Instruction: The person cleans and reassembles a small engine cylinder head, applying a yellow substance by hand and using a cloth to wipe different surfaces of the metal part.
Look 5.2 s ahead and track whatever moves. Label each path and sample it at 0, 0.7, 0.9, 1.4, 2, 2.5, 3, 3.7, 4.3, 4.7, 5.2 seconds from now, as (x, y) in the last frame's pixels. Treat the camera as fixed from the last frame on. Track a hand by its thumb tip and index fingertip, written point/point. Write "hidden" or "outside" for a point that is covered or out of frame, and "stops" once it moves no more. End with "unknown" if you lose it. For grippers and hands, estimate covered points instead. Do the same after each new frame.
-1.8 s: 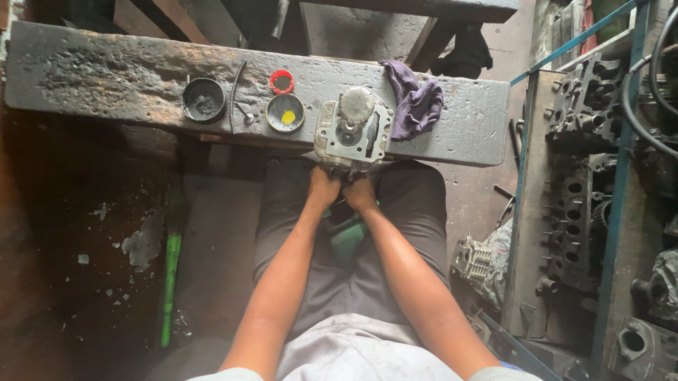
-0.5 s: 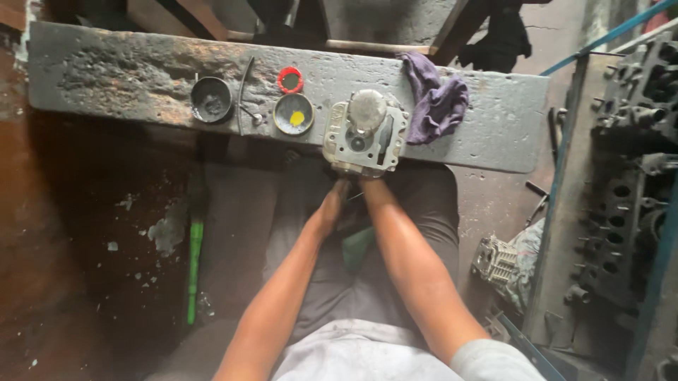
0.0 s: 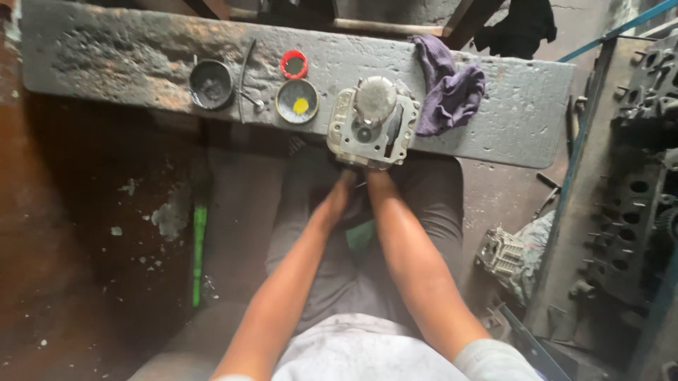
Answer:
left hand: (348, 173)/(360, 174) (346, 162)/(351, 160) (347, 164)/(354, 160) (350, 154)/(357, 155) (345, 169)/(356, 168) (347, 168)/(356, 161) (351, 170)/(363, 167) (350, 151)/(358, 151) (347, 172)/(361, 164) stops
right hand: (360, 142)/(357, 140) (349, 149)/(346, 147) (352, 145)/(350, 144) (342, 170)/(344, 166) (357, 154)/(357, 150) (365, 136)/(365, 133) (366, 142)/(366, 137) unknown

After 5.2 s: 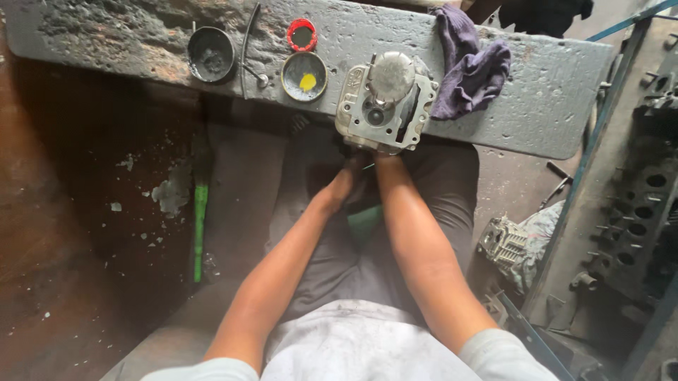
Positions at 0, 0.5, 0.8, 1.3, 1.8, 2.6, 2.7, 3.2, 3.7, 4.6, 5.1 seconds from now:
left hand: (355, 153)/(368, 148) (360, 159)/(371, 158) (325, 136)/(315, 128) (321, 111)/(311, 80) (323, 110)/(312, 84) (369, 147)/(365, 123) (370, 148)/(367, 124) (368, 148)/(371, 122) (367, 149)/(373, 125) (362, 145)/(359, 134) (363, 149)/(363, 138)

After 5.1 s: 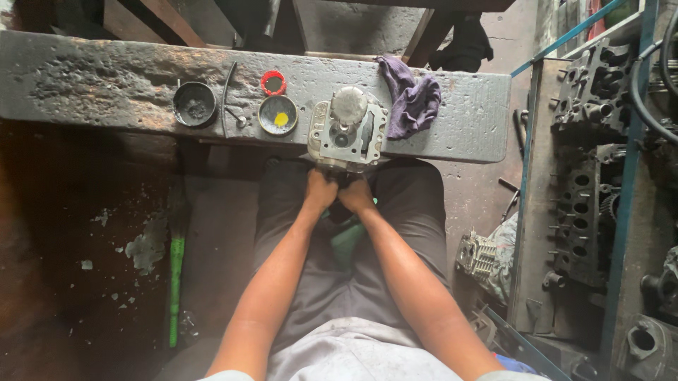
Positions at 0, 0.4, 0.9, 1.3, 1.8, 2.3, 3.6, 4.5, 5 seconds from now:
small aluminium cylinder head: (347, 135) (347, 135) (347, 135) (347, 135) (347, 135) (347, 135) (347, 135) (328, 139) (327, 138)
round metal piston: (349, 105) (349, 105) (349, 105) (349, 105) (349, 105) (349, 105) (349, 105) (349, 105) (329, 112)
left hand: (334, 175)/(333, 166) (337, 175)/(332, 165) (329, 173)/(338, 173) (330, 165)/(337, 171) (333, 171)/(343, 172) (328, 178)/(341, 178) (325, 175)/(333, 172) (340, 174)/(286, 135) (340, 170)/(291, 135)
right hand: (339, 185)/(343, 171) (351, 171)/(356, 163) (328, 173)/(329, 170) (323, 179)/(324, 176) (334, 158)/(334, 156) (343, 150)/(342, 150) (333, 155)/(331, 157) (333, 187)/(330, 183) (329, 153)/(342, 122)

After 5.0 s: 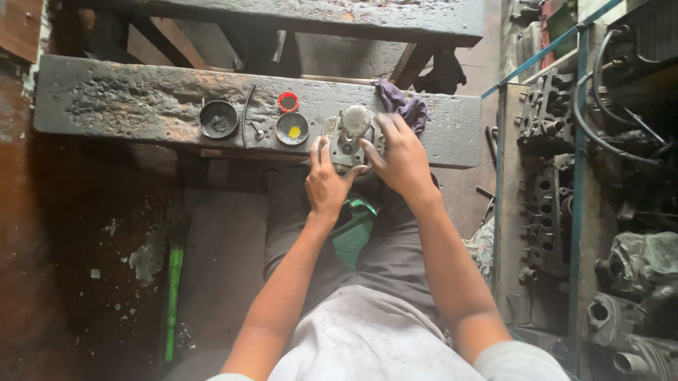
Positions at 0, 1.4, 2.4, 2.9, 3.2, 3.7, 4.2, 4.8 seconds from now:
small aluminium cylinder head: (351, 143) (357, 147) (363, 139) (368, 134) (369, 139) stops
round metal piston: (356, 120) (455, 126) stops
purple cloth: (407, 106) (407, 106) (407, 106) (407, 106) (407, 106) (402, 117) (435, 104) (385, 198)
short grey rubber hose: hidden hidden hidden (423, 175) (449, 128) (439, 127) stops
left hand: (368, 166)/(325, 138) (373, 175)/(330, 120) (379, 160)/(334, 106) (378, 166)/(340, 106) (379, 170)/(342, 110) (356, 182)/(331, 155) (354, 199)/(342, 184) (378, 179)/(381, 178)
right hand: (366, 149)/(377, 123) (341, 203)/(345, 188) (348, 215)/(351, 214) (447, 205)/(437, 197) (443, 156)/(446, 155) (430, 132)/(425, 110) (460, 119)/(465, 122) (421, 177)/(415, 190)

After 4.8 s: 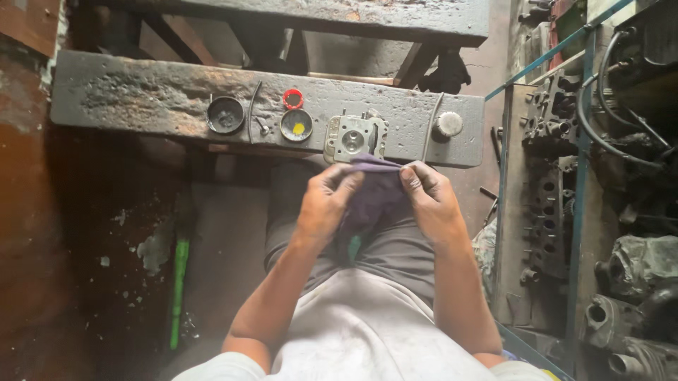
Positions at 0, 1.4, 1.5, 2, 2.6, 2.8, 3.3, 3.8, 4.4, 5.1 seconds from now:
purple cloth: (375, 194) (349, 142) (344, 143) (380, 145) (395, 190) (405, 194) (352, 210) (354, 204) (357, 218) (362, 248)
steel engine valve: (353, 139) hidden hidden (354, 113) (399, 150) (412, 148) (335, 182) (332, 177) (345, 190) (366, 219)
left hand: (363, 174)/(367, 173) (338, 160)/(344, 160) (337, 160)/(344, 158) (352, 177)/(330, 154) (366, 231)/(373, 217) (326, 211)/(322, 220) (345, 190)/(348, 200) (331, 194)/(336, 199) (323, 172)/(305, 154) (370, 205)/(349, 200)
right hand: (406, 172)/(401, 185) (350, 149)/(355, 143) (339, 148)/(348, 140) (384, 147)/(372, 129) (422, 183)/(406, 168) (427, 192)/(424, 172) (369, 223)/(353, 212) (365, 221)/(357, 214) (368, 224)/(368, 204) (368, 235)/(358, 203)

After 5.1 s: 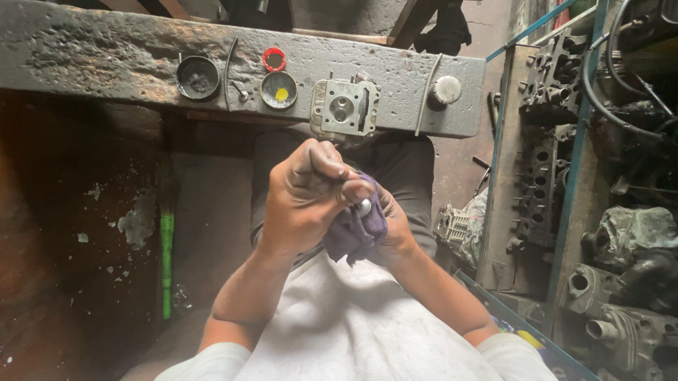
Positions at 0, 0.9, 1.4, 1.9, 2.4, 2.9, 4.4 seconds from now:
purple cloth: (355, 231) (361, 222) (351, 240) (360, 235) (369, 211) (421, 213) (422, 190)
steel engine valve: (360, 201) (352, 195) (354, 194) (356, 184) (403, 137) hidden (405, 99)
left hand: (364, 187)/(342, 181) (363, 192)/(337, 177) (335, 196)/(357, 173) (376, 193)/(353, 178) (401, 126)/(409, 118) (411, 99)/(421, 84) (364, 79)/(360, 76)
right hand: (362, 217)/(352, 182) (367, 209)/(375, 182) (368, 192)/(347, 184) (369, 213)/(353, 183) (393, 208)/(378, 181) (439, 201)/(425, 182) (431, 190)/(419, 173)

